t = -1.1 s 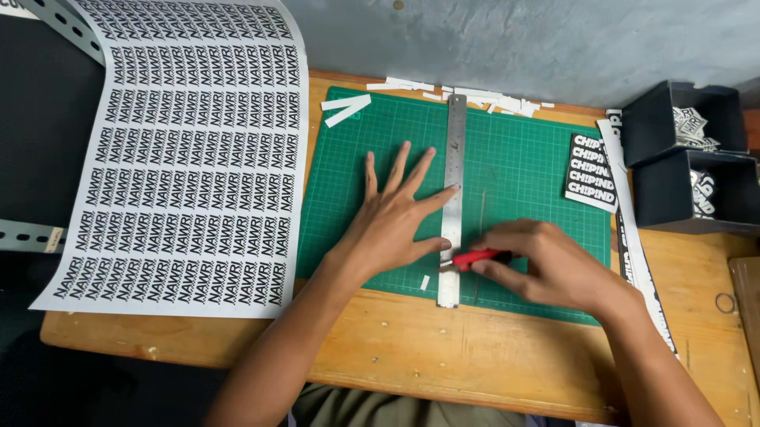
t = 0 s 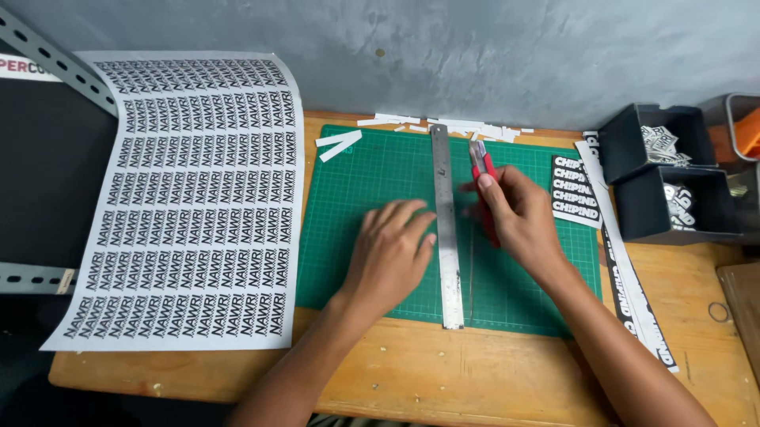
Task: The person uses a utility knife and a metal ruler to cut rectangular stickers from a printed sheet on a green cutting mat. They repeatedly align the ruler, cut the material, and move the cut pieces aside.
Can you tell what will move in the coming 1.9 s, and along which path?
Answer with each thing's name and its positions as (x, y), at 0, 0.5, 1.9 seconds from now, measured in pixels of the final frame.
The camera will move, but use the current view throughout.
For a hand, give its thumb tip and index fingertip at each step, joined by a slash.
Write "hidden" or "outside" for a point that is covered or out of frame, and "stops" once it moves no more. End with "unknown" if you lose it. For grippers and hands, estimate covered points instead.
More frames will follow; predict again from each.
red utility knife: (482, 170) (536, 216) (578, 200)
small black CHIPIND sticker sheet: (575, 191) (567, 191) (525, 203)
left hand: (427, 239)/(434, 220) (467, 280)/(454, 232) (487, 265)/(486, 221)
right hand: (472, 174)/(467, 194) (533, 236)/(553, 212) (538, 217)/(556, 214)

